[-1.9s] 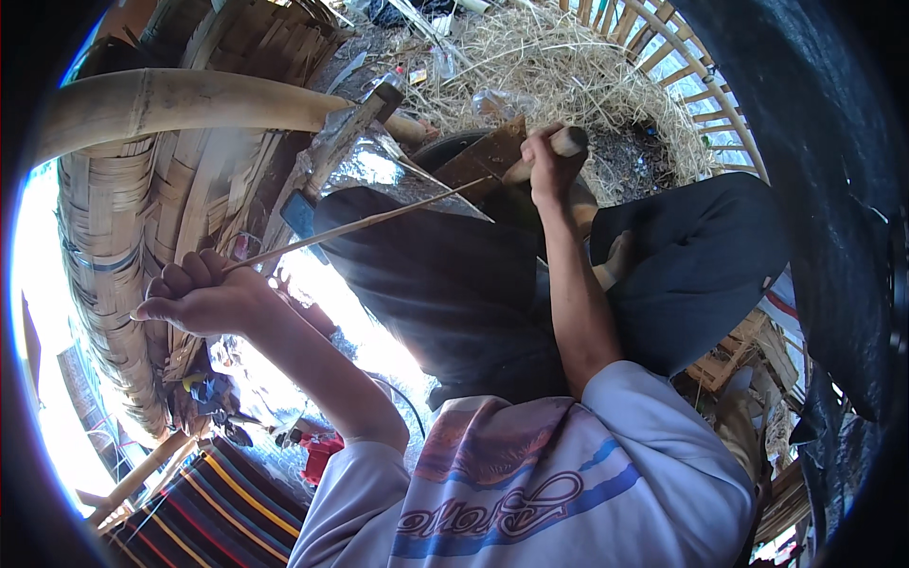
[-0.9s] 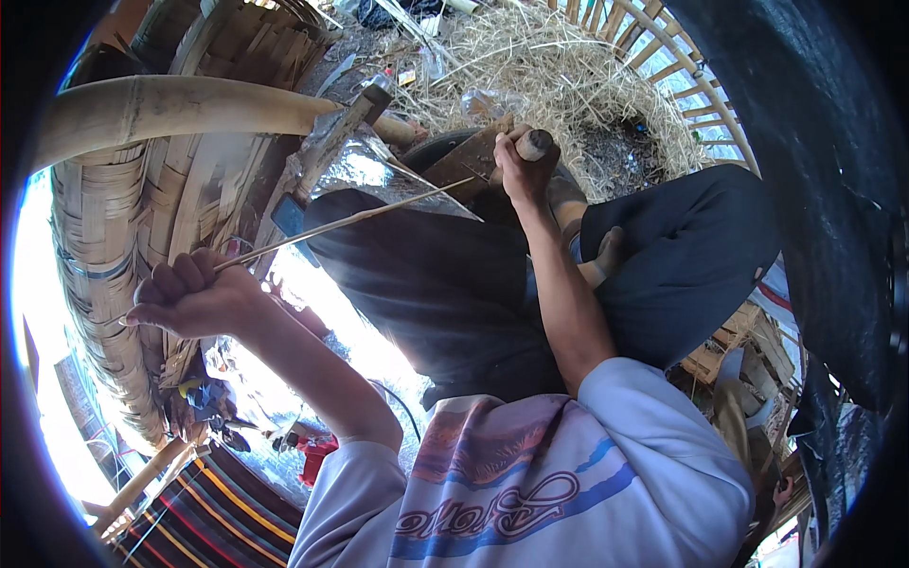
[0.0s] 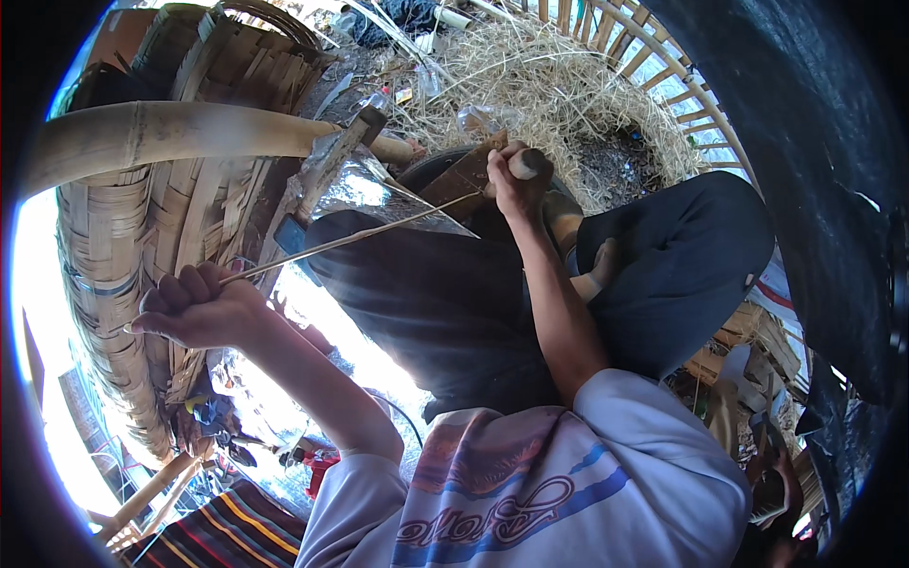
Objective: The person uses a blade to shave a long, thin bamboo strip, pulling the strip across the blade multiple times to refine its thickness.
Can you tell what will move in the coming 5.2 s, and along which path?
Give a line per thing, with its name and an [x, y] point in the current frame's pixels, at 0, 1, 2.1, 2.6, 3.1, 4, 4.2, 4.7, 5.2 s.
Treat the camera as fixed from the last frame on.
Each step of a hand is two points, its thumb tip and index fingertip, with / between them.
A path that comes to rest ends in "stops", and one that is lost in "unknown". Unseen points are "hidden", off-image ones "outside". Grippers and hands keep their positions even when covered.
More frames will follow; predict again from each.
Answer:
thin bamboo strip: [310, 253] [301, 245] [293, 244] [292, 245] [286, 224] [293, 258] [313, 316] [379, 368] [399, 367]
wooden-handled knife: [517, 169] [512, 173] [527, 172] [509, 173] [515, 175] [528, 174] [552, 180] [538, 179] [532, 175]
left hand: [132, 329]/[178, 313] [126, 316]/[172, 305] [122, 304]/[168, 297] [127, 301]/[171, 293] [119, 266]/[155, 225] [143, 308]/[182, 309] [192, 410]/[238, 400] [316, 504]/[348, 479] [358, 531]/[377, 501]
right hand: [491, 153]/[497, 166] [489, 155]/[496, 168] [500, 151]/[504, 166] [487, 160]/[493, 171] [490, 156]/[495, 168] [513, 157]/[518, 165] [546, 153]/[552, 162] [522, 155]/[528, 170] [508, 152]/[514, 170]

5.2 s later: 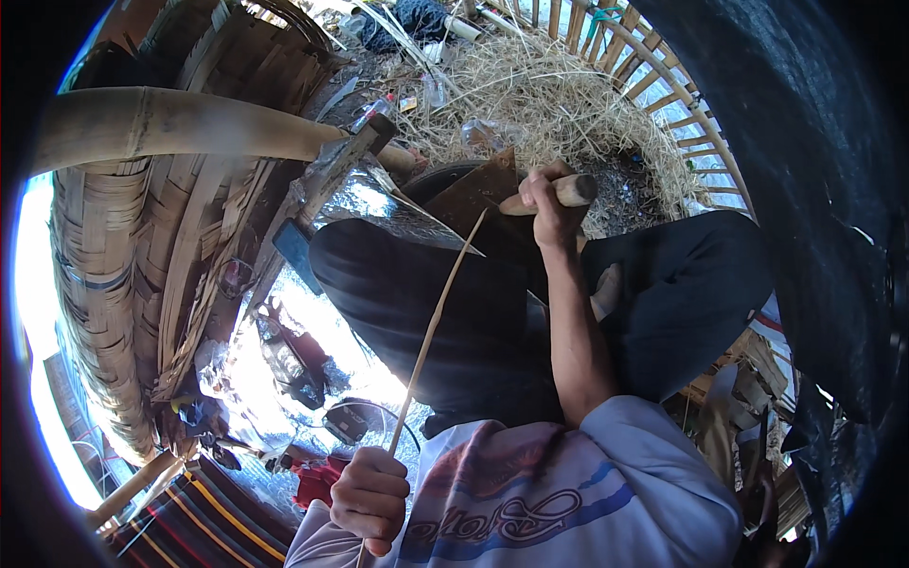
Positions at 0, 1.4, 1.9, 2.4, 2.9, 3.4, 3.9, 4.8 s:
thin bamboo strip: [413, 383] [377, 393] [370, 397] [369, 398] [373, 391] [372, 397] [368, 396] [367, 386]
wooden-handled knife: [547, 197] [530, 209] [533, 198] [521, 214] [524, 211] [524, 212] [535, 212] [530, 203]
left hand: [374, 546]/[387, 515] [333, 514]/[356, 492] [326, 518]/[354, 492] [313, 512]/[351, 492] [324, 507]/[360, 485] [336, 518]/[369, 492] [335, 510]/[371, 489] [322, 503]/[363, 483]
right hand: [526, 174]/[529, 191] [506, 193]/[513, 206] [507, 185]/[515, 200] [497, 191]/[503, 203] [509, 192]/[515, 204] [506, 199]/[514, 210] [515, 192]/[520, 204] [515, 182]/[519, 194]

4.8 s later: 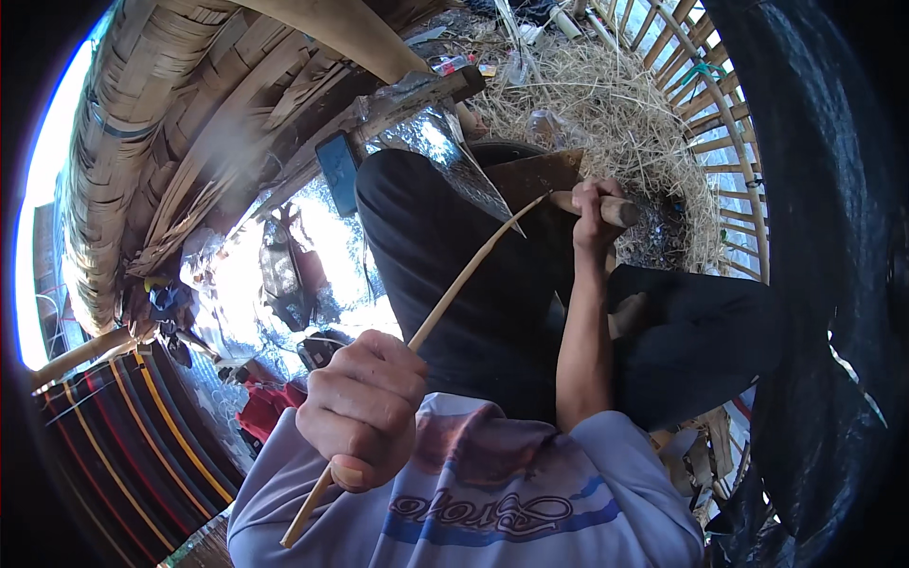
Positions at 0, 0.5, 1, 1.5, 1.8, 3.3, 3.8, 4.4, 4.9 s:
thin bamboo strip: [422, 332] [413, 338] [386, 295] [368, 254] [366, 214] [358, 216] [344, 215] [361, 209] [351, 228]
wooden-handled knife: [592, 206] [601, 211] [623, 213] [606, 209] [612, 209] [611, 205] [597, 203] [589, 213] [582, 216]
left hand: [339, 464]/[372, 443] [322, 481]/[366, 451] [225, 371]/[297, 392] [177, 303]/[240, 312] [154, 261]/[223, 248] [154, 275]/[228, 257] [150, 275]/[226, 254] [170, 263]/[257, 240] [171, 265]/[242, 255]
right hand: [586, 181]/[585, 194] [598, 191]/[594, 199] [632, 188]/[625, 200] [611, 184]/[613, 193] [615, 183]/[616, 194] [599, 176]/[596, 191] [587, 177]/[584, 191] [577, 189]/[577, 203] [570, 190]/[569, 203]

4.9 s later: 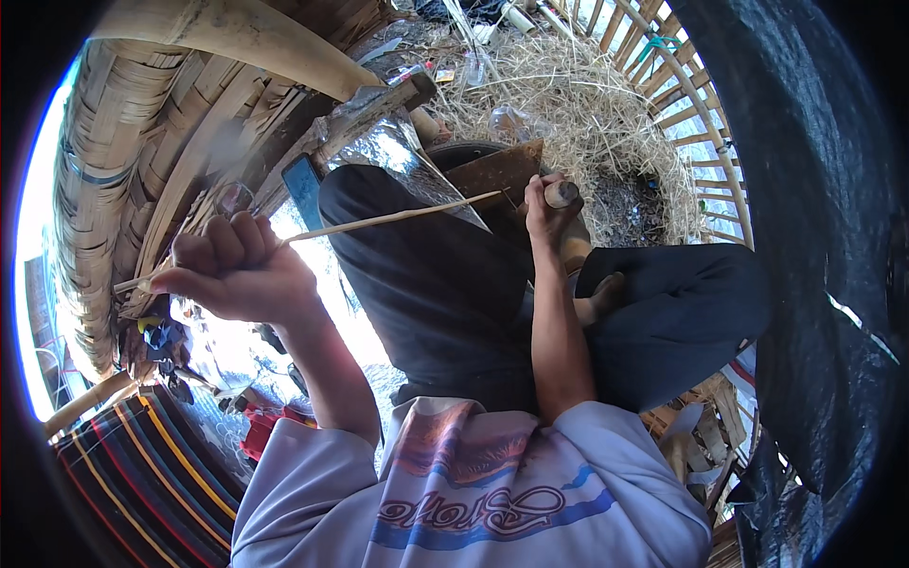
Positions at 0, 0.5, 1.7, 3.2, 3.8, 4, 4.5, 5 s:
wooden-handled knife: [548, 200] [554, 195] [581, 184] [561, 188] [541, 184] [564, 183] [568, 185] [551, 182]
left hand: [150, 285]/[212, 272] [148, 278]/[211, 264] [167, 300]/[215, 278] [163, 291]/[218, 271] [164, 290]/[217, 271] [163, 287]/[214, 264] stops
right hand: [532, 176]/[533, 189] [538, 175]/[538, 184] [577, 155]/[575, 168] [547, 162]/[545, 175] [527, 167]/[530, 178] [548, 158]/[549, 169] [560, 156]/[557, 174] [532, 163]/[533, 175]

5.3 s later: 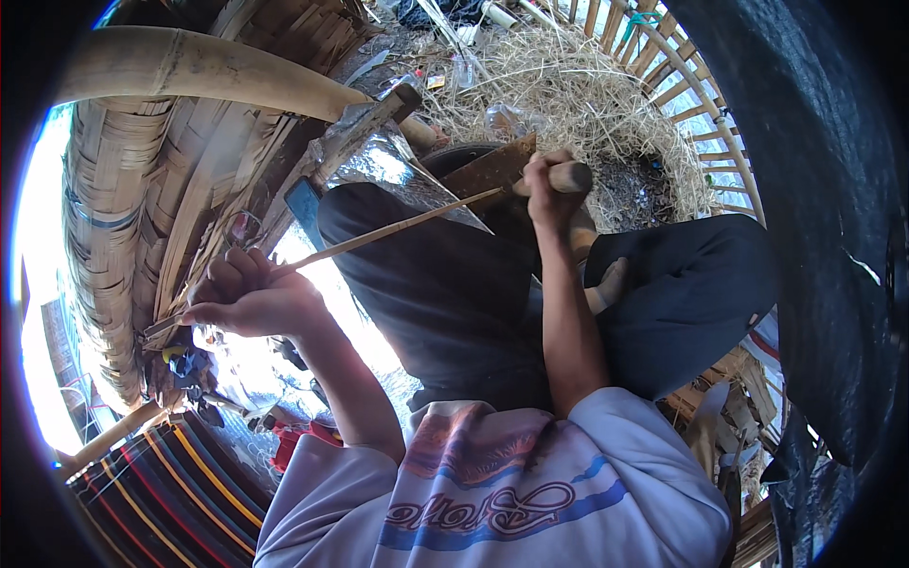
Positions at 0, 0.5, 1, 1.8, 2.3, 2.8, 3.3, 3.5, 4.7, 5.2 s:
thin bamboo strip: [321, 254] [317, 252] [310, 257] [323, 264] [359, 322] [343, 299] [340, 297] [339, 297] stops
wooden-handled knife: [552, 180] [532, 182] [556, 181] [555, 177] [564, 174] [559, 177] [545, 180] [555, 183] [561, 180] [544, 186]
left hand: [179, 321]/[227, 298] [180, 310]/[231, 286] [179, 318]/[231, 293] [181, 328]/[230, 313] [237, 434]/[290, 394] [213, 390]/[256, 361] [210, 373]/[258, 352] unknown
right hand: [532, 155]/[535, 169] [515, 164]/[521, 177] [533, 157]/[535, 171] [539, 156]/[545, 165] [549, 151]/[555, 161] [539, 157]/[542, 170] [523, 161]/[526, 173] [526, 162]/[533, 176] [539, 156]/[543, 171] [524, 169]/[530, 182]

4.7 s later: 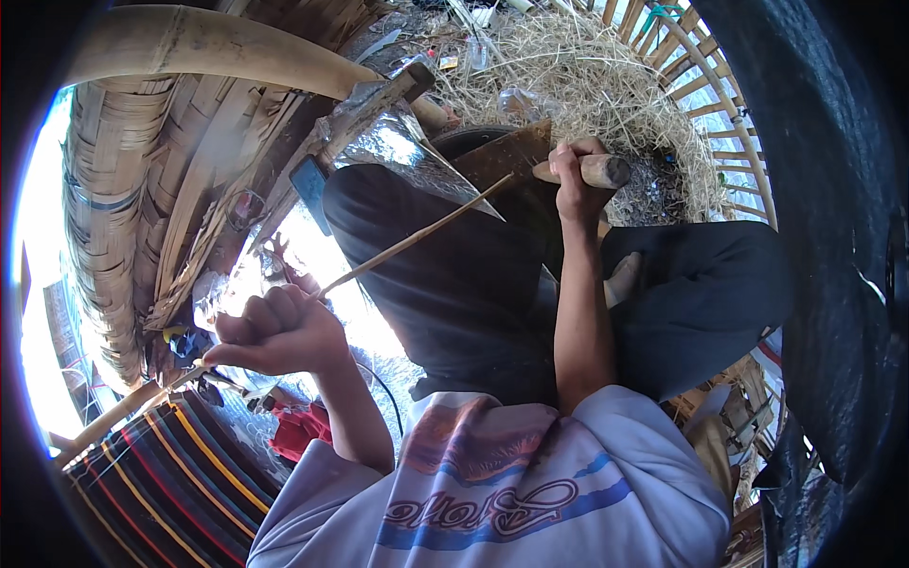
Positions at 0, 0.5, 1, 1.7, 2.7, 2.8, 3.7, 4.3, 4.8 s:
wooden-handled knife: [579, 170] [561, 175] [568, 173] [563, 176] [586, 165] [583, 166] [585, 166] [565, 172] [568, 167]
left hand: [204, 359]/[252, 335] [204, 361]/[256, 336] [210, 355]/[261, 332] [206, 348]/[259, 329] [216, 317]/[261, 338] [216, 318]/[261, 339] [222, 324]/[264, 345] [217, 319]/[266, 335] [211, 324]/[266, 328]
right hand: [558, 144]/[561, 160] [542, 156]/[547, 170] [553, 156]/[555, 167] [545, 152]/[549, 168] [554, 143]/[558, 158] [549, 146]/[553, 160] [560, 139]/[561, 155] [550, 148]/[552, 159] [549, 149]/[549, 157]

